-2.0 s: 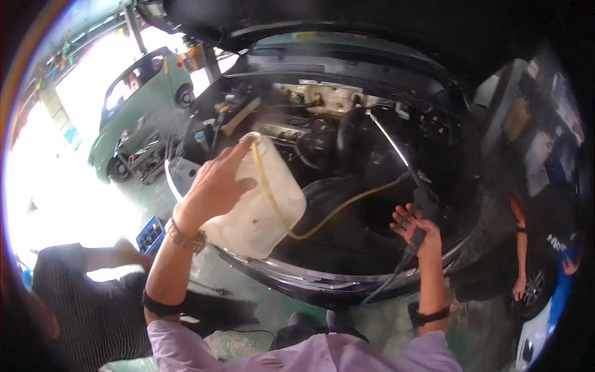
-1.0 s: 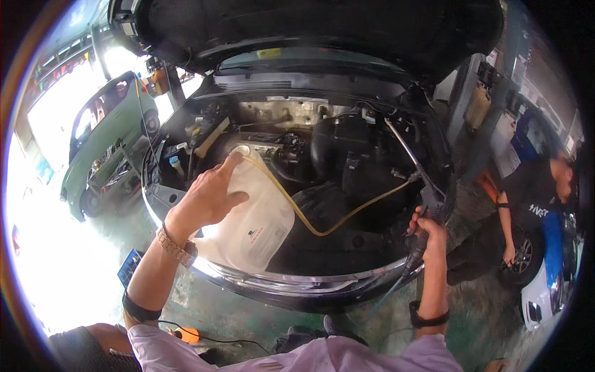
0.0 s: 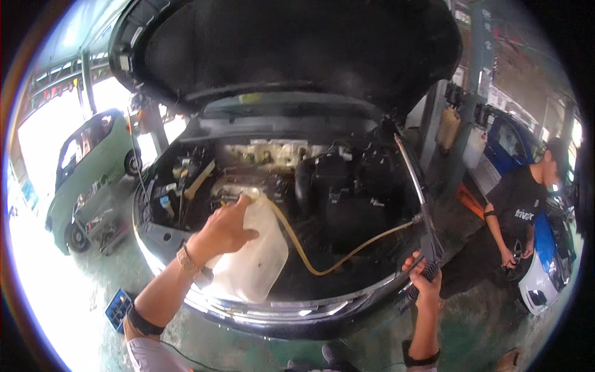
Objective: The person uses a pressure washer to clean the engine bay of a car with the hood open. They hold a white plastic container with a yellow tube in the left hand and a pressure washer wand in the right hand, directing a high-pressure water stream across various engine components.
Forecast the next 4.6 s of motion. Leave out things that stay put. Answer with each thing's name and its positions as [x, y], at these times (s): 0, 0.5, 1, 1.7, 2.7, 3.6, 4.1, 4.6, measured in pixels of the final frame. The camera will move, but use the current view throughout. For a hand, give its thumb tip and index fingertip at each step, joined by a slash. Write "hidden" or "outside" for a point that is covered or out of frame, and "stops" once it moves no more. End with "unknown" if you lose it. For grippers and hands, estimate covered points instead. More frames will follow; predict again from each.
pressure washer wand: [427, 228] [446, 195] [465, 178] [429, 181] [459, 223] [436, 231] [422, 212] [377, 215]
left hand: [256, 237]/[248, 203] [256, 234]/[251, 196] [258, 231]/[255, 196] [260, 231]/[260, 195] [259, 227]/[259, 193] [260, 228]/[260, 193] [261, 230]/[263, 194] [263, 228]/[266, 194]
right hand: [411, 273]/[417, 254] [426, 262]/[433, 237] [441, 263]/[451, 235] [402, 268]/[410, 252] [433, 271]/[439, 263] [413, 281]/[420, 269] [394, 287]/[402, 268] [369, 277]/[375, 266]

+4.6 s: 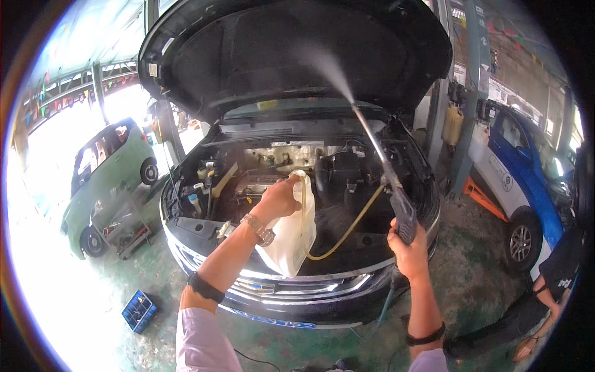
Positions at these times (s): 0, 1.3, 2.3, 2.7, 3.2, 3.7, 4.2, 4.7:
pressure washer wand: [391, 182] [404, 185] [310, 163] [325, 157] [368, 155] [393, 163] [395, 198] [401, 205]
right hand: [390, 233]/[393, 224] [398, 252]/[400, 236] [331, 215]/[327, 200] [347, 195]/[344, 188] [375, 215]/[370, 194] [389, 220]/[389, 205] [393, 242]/[394, 233] [394, 249]/[394, 240]

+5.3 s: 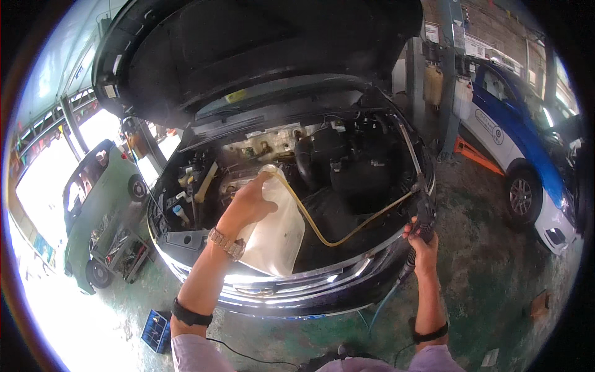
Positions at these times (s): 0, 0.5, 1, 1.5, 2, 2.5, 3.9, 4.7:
white plastic container with yellow tube: [273, 228] [273, 227] [269, 228] [251, 229] [200, 218] [161, 222] [153, 226] [156, 226]
pressure washer wand: [422, 192] [434, 199] [430, 201] [422, 193] [344, 185] [241, 188] [145, 196] [176, 198]
left hand: [271, 206]/[268, 174] [266, 214]/[265, 176] [267, 215]/[266, 175] [243, 211]/[244, 176] [193, 205]/[201, 170] [154, 207]/[155, 182] [152, 216]/[154, 190] [158, 214]/[160, 191]
right hand: [412, 233]/[414, 225] [418, 243]/[425, 230] [420, 255]/[425, 239] [433, 261]/[423, 241] [318, 259]/[336, 239] [246, 254]/[247, 230] [153, 233]/[152, 225] [181, 234]/[181, 226]

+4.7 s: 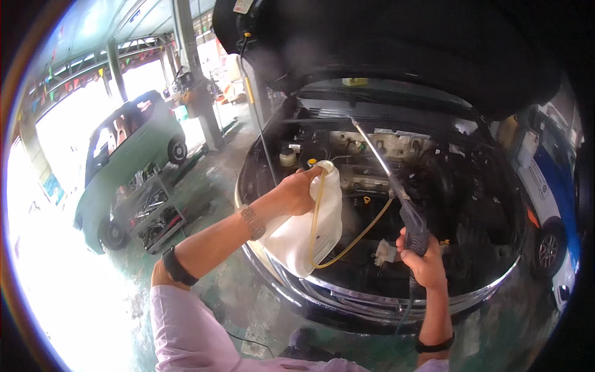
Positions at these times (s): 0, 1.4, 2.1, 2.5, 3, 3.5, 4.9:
white plastic container with yellow tube: [305, 223] [307, 224] [312, 224] [313, 226] [312, 224] [308, 224] [315, 234]
pressure washer wand: [402, 197] [463, 224] [491, 250] [497, 254] [470, 244] [412, 234] [388, 211]
left hand: [317, 206]/[326, 171] [306, 209]/[315, 173] [304, 210]/[315, 174] [304, 210]/[317, 176] [307, 212]/[316, 175] [310, 211]/[322, 175] [316, 227]/[330, 192]
right hand: [404, 251]/[404, 240] [444, 262]/[448, 254] [464, 279]/[469, 273] [469, 281]/[473, 277] [450, 285]/[452, 281] [410, 280]/[411, 269] [406, 250]/[405, 247]

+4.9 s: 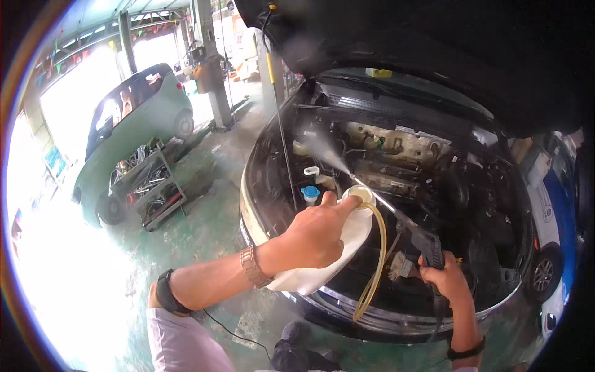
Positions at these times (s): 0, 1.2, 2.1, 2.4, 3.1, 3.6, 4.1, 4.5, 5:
pressure washer wand: [409, 226] [446, 251] [458, 252] [468, 258] [468, 254] [467, 259] [487, 276] [493, 268] [461, 234]
left hand: [332, 241]/[352, 202] [326, 242]/[342, 197] [318, 237]/[339, 194] [322, 238]/[340, 196] [326, 238]/[340, 197] [325, 237]/[338, 196] [324, 238]/[337, 197] [321, 238]/[334, 197] [323, 240]/[338, 200]
right hand: [422, 271]/[421, 268] [452, 291]/[452, 285] [464, 290]/[465, 286] [470, 293]/[471, 290] [469, 288]/[470, 283] [469, 295]/[469, 291] [486, 315]/[488, 311] [491, 304]/[492, 300] [469, 271]/[471, 269]

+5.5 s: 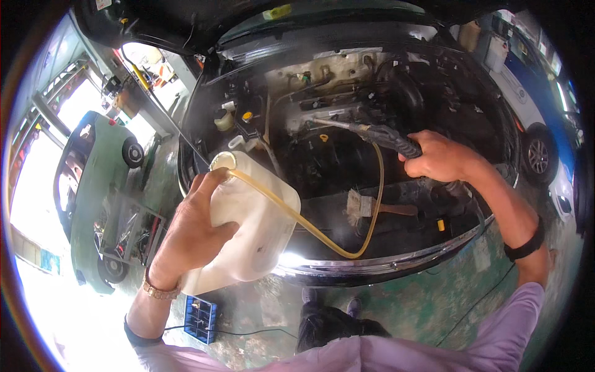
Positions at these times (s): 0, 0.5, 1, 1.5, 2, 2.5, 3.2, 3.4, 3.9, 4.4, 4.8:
white plastic container with yellow tube: [249, 227] [240, 218] [243, 216] [249, 215] stops
pressure washer wand: [377, 134] [364, 109] [377, 84] [405, 90] [447, 114] [446, 128] [398, 148] [384, 150] [372, 114] [372, 113] [409, 117]
right hand: [409, 167]/[414, 168] [396, 139]/[402, 135] [402, 106]/[410, 107] [432, 115]/[442, 115] [465, 145]/[470, 145] [470, 165]/[472, 163] [432, 180]/[432, 174] [421, 181]/[423, 172] [402, 143]/[407, 140] [402, 142]/[403, 139] [436, 148]/[439, 147]

